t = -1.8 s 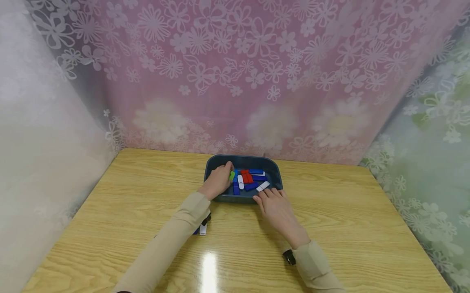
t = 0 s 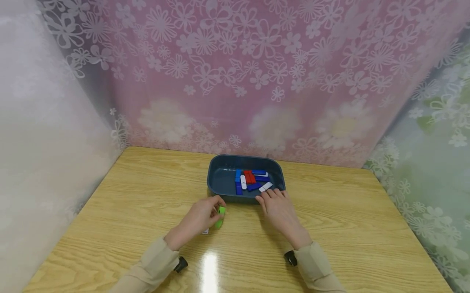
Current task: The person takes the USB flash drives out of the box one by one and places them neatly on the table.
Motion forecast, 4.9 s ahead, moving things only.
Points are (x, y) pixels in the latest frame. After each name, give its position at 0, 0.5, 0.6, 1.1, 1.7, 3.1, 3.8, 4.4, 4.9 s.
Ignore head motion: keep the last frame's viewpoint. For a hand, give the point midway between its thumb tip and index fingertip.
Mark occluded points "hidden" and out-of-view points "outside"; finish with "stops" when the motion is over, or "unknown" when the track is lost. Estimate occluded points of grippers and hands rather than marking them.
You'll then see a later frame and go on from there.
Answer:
green USB flash drive: (220, 217) (217, 220) (217, 220) (215, 225) stops
dark blue USB flash drive: (239, 189) (239, 189) (239, 189) (239, 189) (239, 189) hidden (236, 178) (233, 175) (230, 190)
left hand: (229, 212) (226, 214) (226, 215) (223, 222) (223, 204) (242, 188) (242, 178) (241, 174) (239, 185)

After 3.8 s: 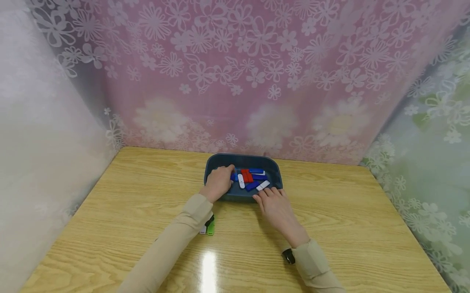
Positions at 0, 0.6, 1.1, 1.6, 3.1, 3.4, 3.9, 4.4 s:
dark blue USB flash drive: (234, 177) (230, 174) (227, 190) (224, 211) (218, 225) stops
left hand: (239, 177) (238, 173) (236, 184) (235, 206) (231, 215) (230, 203) (235, 177) (241, 176)

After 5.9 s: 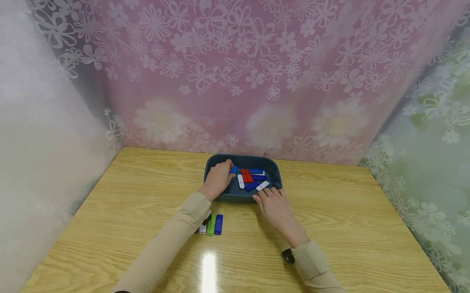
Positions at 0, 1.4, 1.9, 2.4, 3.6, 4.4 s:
light blue USB flash drive: (235, 170) (233, 220) (230, 223) (227, 225) stops
left hand: (240, 171) (244, 212) (240, 219) (237, 223) (233, 194) (231, 195)

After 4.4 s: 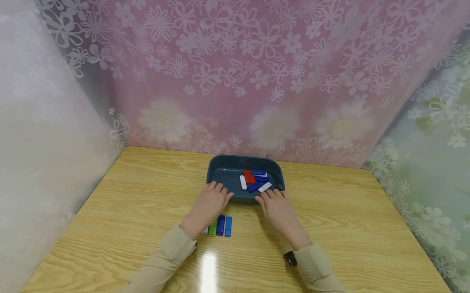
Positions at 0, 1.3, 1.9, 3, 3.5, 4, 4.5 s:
rounded white USB flash drive: (243, 182) (243, 182) (242, 183) (244, 175) (248, 199) (240, 219) (237, 225)
right hand: (264, 200) (262, 192) (246, 179) (246, 175) (250, 193) (244, 213) (241, 220)

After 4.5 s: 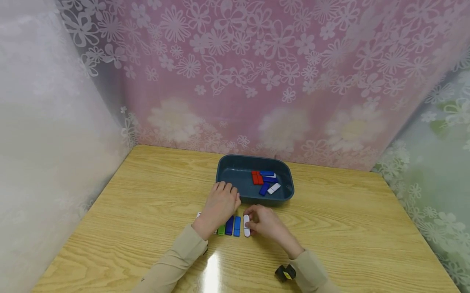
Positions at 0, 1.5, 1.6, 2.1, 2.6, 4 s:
right hand: (250, 220) (256, 209) (257, 206) (270, 184) (272, 184) (267, 172)

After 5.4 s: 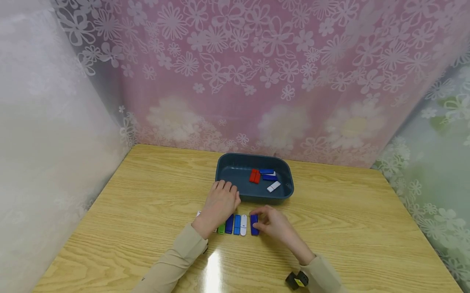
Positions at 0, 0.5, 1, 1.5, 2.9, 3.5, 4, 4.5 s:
rectangular white USB flash drive: (274, 186) (274, 186) (274, 186) (274, 186) (271, 187) (265, 181) (268, 174) (269, 193)
right hand: (257, 220) (257, 223) (256, 218) (264, 203) (275, 185) (269, 181) (270, 170) (272, 188)

